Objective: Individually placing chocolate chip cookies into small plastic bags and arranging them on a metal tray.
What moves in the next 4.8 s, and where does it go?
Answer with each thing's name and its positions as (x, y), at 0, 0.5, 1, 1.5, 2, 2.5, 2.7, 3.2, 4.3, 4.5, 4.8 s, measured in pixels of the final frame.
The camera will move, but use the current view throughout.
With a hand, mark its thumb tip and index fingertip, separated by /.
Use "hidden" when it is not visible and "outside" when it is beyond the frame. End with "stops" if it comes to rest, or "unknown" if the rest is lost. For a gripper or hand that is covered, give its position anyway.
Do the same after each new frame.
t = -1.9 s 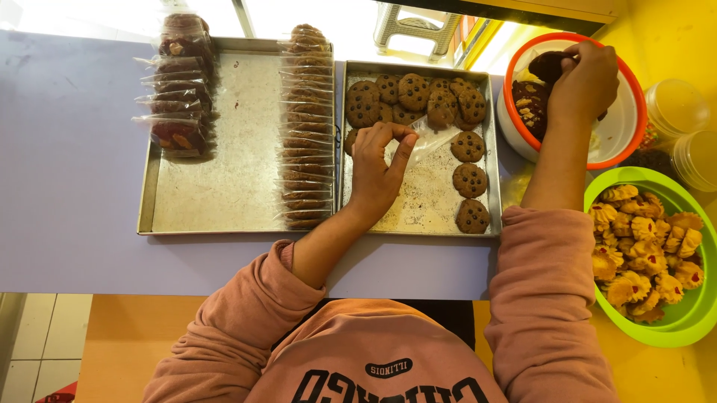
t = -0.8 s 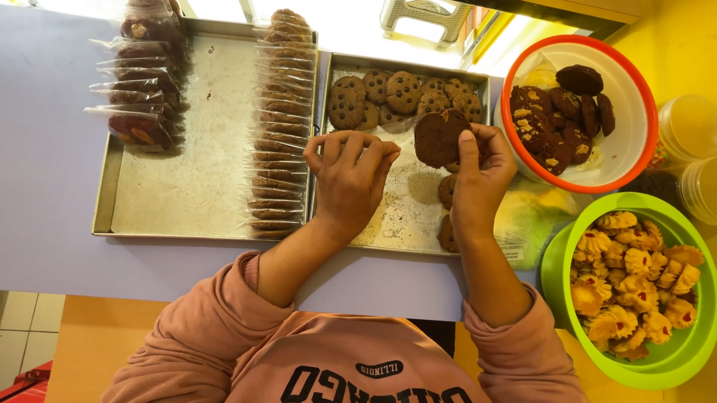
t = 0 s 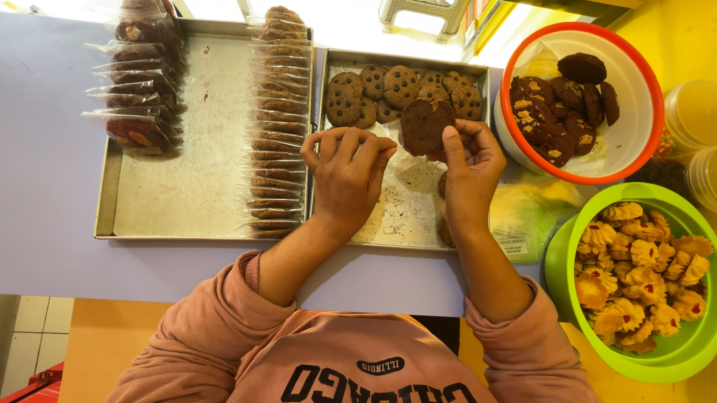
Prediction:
dark chocolate cookie with nuts: (428, 128) (416, 134) (413, 132) (417, 131) (409, 139) (397, 145) (393, 148) (409, 140) (399, 142) (390, 144) (378, 153)
small clear plastic bag: (406, 154) (397, 147) (389, 146) (376, 145) (378, 144) (380, 145) (381, 145) (391, 137) (388, 142) stops
left hand: (391, 145)/(387, 148) (386, 142)/(382, 144) (386, 142)/(383, 145) (386, 143)/(336, 99) (392, 147)/(333, 95) (395, 150)/(334, 89) (398, 152)/(348, 95) (377, 139)/(360, 95) (387, 143)/(361, 100) (391, 148)/(359, 102) (397, 155)/(365, 106)
right hand: (450, 128)/(449, 127) (438, 139)/(437, 137) (435, 139)/(434, 139) (440, 138)/(441, 136) (430, 143)/(434, 136) (416, 146)/(425, 136) (414, 144)/(419, 131) (434, 135)/(437, 122) (420, 136)/(425, 125) (411, 143)/(414, 125) (406, 156)/(403, 128)

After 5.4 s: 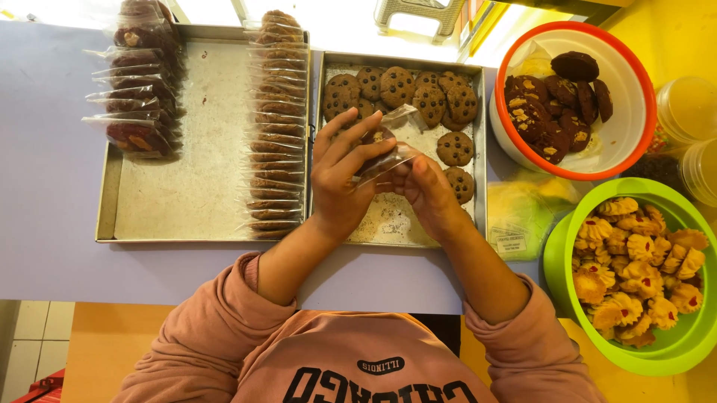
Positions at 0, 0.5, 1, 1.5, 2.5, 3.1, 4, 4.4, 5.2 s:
dark chocolate cookie with nuts: (375, 150) (395, 140) (384, 148) (395, 151) (397, 137) (405, 134) (402, 133) (400, 135) (402, 158)
small clear plastic bag: (389, 143) (409, 120) (387, 147) (395, 150) (397, 137) (405, 134) (403, 131) (402, 133) (406, 158)
left hand: (395, 152)/(392, 142) (405, 183)/(418, 136) (387, 142)/(379, 124) (381, 142)/(385, 137) (377, 145)/(372, 157) (380, 139)/(376, 159) (368, 140)/(363, 160) (366, 135)/(360, 122) (396, 158)/(403, 141)
right hand: (423, 163)/(378, 148) (401, 151)/(396, 131) (392, 152)/(386, 138) (417, 140)/(408, 141) (425, 141)/(427, 162) (428, 147)/(429, 168) (427, 151)/(435, 168) (420, 154)/(433, 169) (444, 135)/(409, 133)

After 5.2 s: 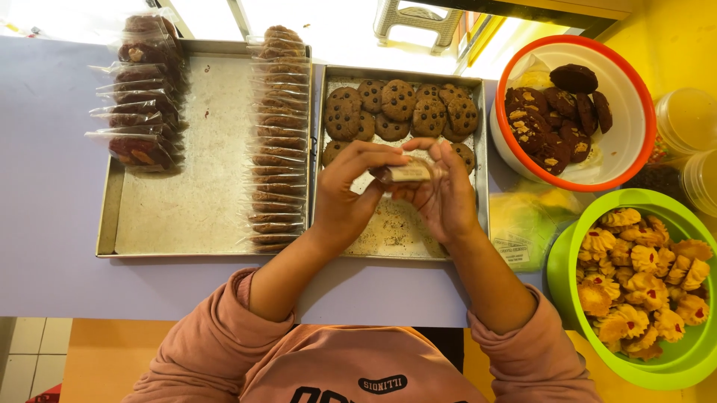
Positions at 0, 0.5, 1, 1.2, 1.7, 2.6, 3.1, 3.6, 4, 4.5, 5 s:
dark chocolate cookie with nuts: (403, 172) (408, 160) (404, 157) (404, 158) (406, 154) (391, 147) (397, 143) (399, 143) (401, 142) (406, 145) (408, 144)
small clear plastic bag: (407, 172) (408, 163) (404, 157) (404, 158) (406, 153) (391, 146) (398, 142) (399, 143) (401, 142) (406, 144) (409, 142)
left hand: (398, 173)/(404, 157) (381, 174)/(404, 145) (395, 164)/(378, 129) (398, 166)/(392, 149) (394, 161)/(391, 152) (377, 156)/(370, 171) (369, 158)/(369, 166) (371, 155)/(370, 165) (371, 153)/(370, 165) (373, 157)/(370, 170) (376, 155)/(374, 172)
right hand: (444, 149)/(409, 147) (427, 154)/(427, 136) (406, 167)/(450, 121) (402, 168)/(443, 123) (419, 158)/(415, 148) (424, 158)/(423, 167) (420, 173)/(416, 170) (424, 158)/(420, 170) (427, 154)/(429, 173) (427, 156)/(435, 182) (430, 153)/(438, 182)

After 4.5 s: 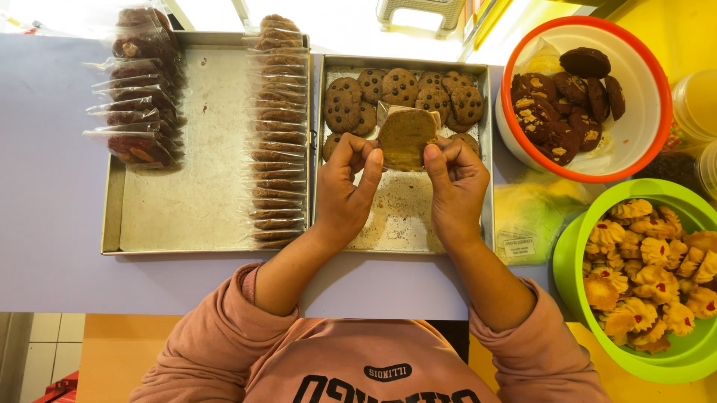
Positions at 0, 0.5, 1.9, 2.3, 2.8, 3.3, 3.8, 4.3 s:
dark chocolate cookie with nuts: (407, 138) (409, 137) (399, 146) (394, 147) (405, 152) (417, 149) (394, 175) (272, 191)
small clear plastic bag: (407, 137) (410, 135) (401, 144) (398, 145) (405, 151) (419, 147) (391, 179) (272, 191)
left hand: (373, 151)/(370, 165) (375, 150)/(374, 166) (400, 162)/(382, 116) (394, 160)/(380, 126) (391, 158)/(388, 133) (389, 163)/(388, 140) (377, 168)/(389, 145) (272, 214)/(267, 166)
right hand: (429, 148)/(438, 175) (432, 146)/(440, 175) (420, 151)/(432, 175) (432, 149)/(441, 141) (416, 152)/(430, 130) (443, 145)/(438, 138) (403, 183)/(408, 189) (401, 212)/(436, 217)

